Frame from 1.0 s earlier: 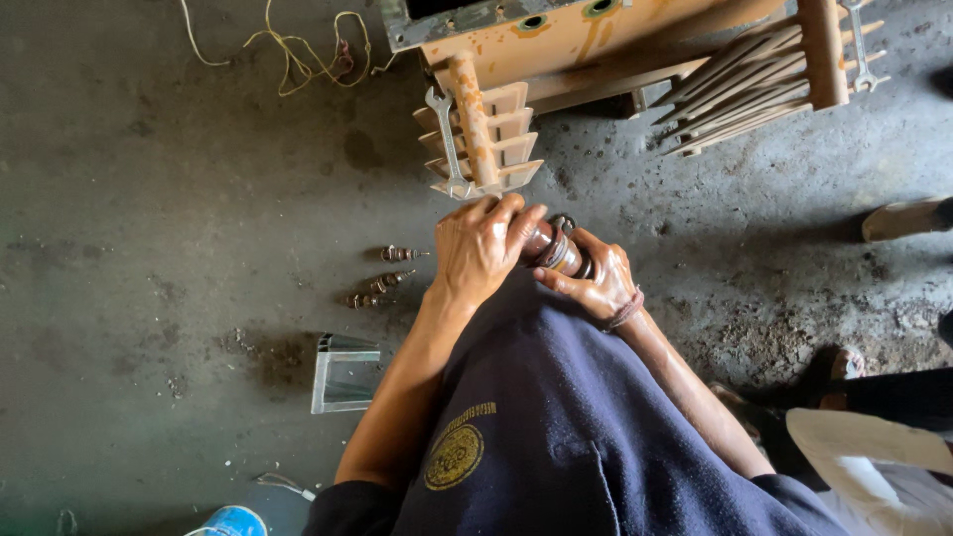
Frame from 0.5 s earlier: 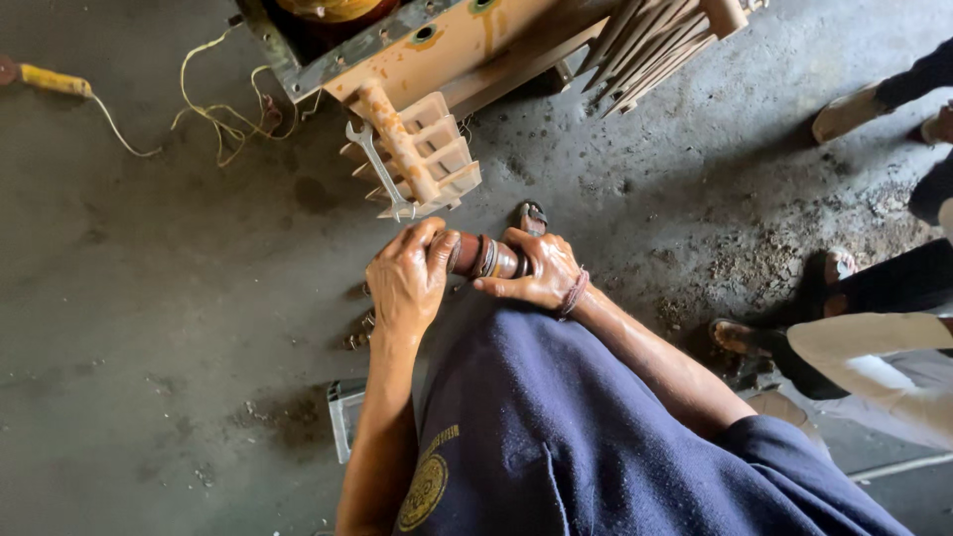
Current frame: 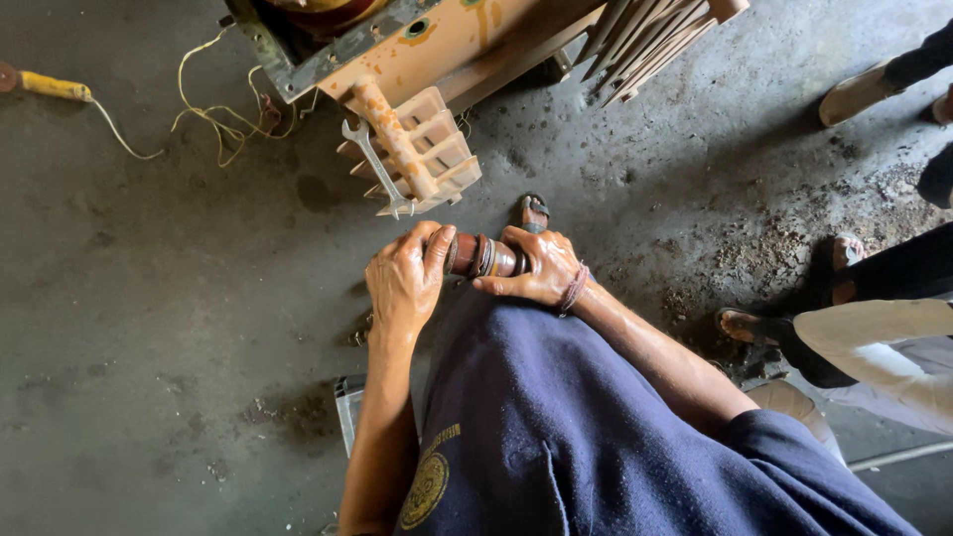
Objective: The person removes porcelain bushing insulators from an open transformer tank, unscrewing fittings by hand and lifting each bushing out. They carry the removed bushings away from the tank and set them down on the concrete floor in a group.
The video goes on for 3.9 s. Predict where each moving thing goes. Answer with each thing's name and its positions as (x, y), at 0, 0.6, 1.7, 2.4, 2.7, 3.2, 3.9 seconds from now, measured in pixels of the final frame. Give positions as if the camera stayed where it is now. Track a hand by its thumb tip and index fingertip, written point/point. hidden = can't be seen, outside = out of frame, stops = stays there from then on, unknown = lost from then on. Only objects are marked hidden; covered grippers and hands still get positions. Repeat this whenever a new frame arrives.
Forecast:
brown porcelain bushing insulator: (482, 256) (486, 254) (600, 235) (561, 195) (536, 207) (511, 217) (500, 289)
left hand: (448, 226)/(440, 233) (448, 225)/(442, 232) (378, 186)/(378, 185) (556, 173)/(564, 163) (521, 190)/(529, 180) (515, 202)/(513, 195) (501, 281)/(497, 270)
right hand: (482, 288)/(507, 252) (487, 285)/(511, 252) (590, 260)/(600, 239) (543, 222)/(573, 186) (523, 244)/(552, 190) (504, 257)/(536, 217) (501, 323)/(517, 309)

